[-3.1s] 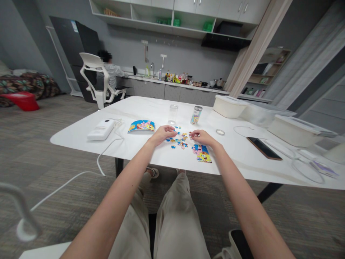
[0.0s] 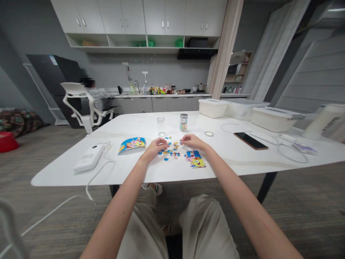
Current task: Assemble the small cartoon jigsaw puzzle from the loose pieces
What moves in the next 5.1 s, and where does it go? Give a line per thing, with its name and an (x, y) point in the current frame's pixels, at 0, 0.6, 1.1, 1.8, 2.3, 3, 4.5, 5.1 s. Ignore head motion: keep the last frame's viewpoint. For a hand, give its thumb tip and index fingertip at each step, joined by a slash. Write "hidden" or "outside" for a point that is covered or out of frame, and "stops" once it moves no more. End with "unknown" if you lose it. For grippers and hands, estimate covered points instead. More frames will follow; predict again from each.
left hand: (169, 147)/(166, 143) (168, 146)/(164, 142) (170, 147)/(169, 144) (177, 156)/(177, 154) (173, 150)/(174, 150) (163, 145)/(163, 142) stops
right hand: (181, 144)/(182, 143) (180, 147)/(181, 144) (180, 148)/(178, 147) (181, 150)/(178, 149) (183, 149)/(180, 148) (180, 146)/(178, 144) stops

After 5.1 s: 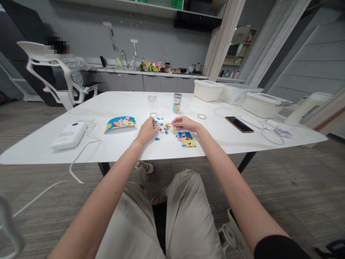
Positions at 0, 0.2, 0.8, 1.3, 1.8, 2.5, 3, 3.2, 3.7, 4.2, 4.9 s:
left hand: (155, 128)/(156, 124) (156, 127)/(156, 124) (167, 130)/(167, 130) (167, 133)/(169, 133) (168, 126)/(162, 127) (167, 127)/(166, 126) (167, 126)/(165, 125) (168, 128)/(165, 126) (168, 128)/(165, 127) (167, 129)/(166, 126) (168, 132)/(168, 129)

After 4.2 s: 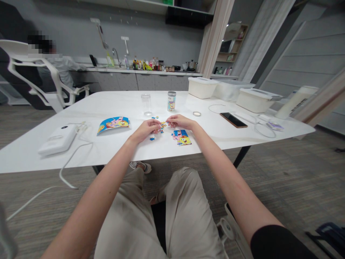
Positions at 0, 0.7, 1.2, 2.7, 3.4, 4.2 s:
left hand: (162, 127)/(161, 125) (163, 131)/(163, 128) (165, 139)/(166, 134) (158, 132)/(161, 125) (156, 132)/(160, 127) (163, 132)/(162, 129)
right hand: (167, 122)/(166, 123) (167, 122)/(166, 123) (167, 122)/(166, 123) (175, 112)/(174, 118) (173, 117)/(175, 120) (171, 119)/(171, 121)

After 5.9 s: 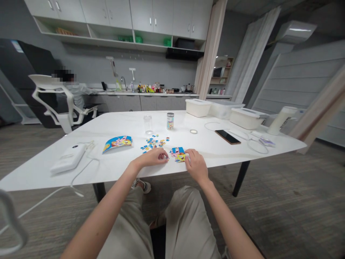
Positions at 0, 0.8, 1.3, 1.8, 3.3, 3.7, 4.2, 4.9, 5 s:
left hand: (168, 161)/(168, 159) (168, 164)/(170, 162) (167, 164)/(168, 162) (166, 165)/(166, 160) (165, 160)/(162, 154) (161, 158)/(162, 156) (161, 160)/(165, 161) (150, 155)/(151, 153) (152, 155)/(153, 150)
right hand: (187, 156)/(184, 153) (189, 161)/(187, 156) (190, 163)/(186, 158) (191, 164)/(187, 160) (183, 170)/(184, 160) stops

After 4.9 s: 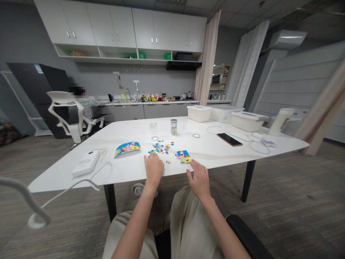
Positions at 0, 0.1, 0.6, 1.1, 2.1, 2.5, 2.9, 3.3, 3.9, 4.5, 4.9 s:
left hand: (157, 159)/(158, 157) (159, 158)/(159, 154) (162, 157)/(163, 158) (168, 160)/(168, 161) (169, 160)/(169, 157) (170, 160)/(169, 159) (169, 160)/(169, 160) (170, 162)/(172, 162) stops

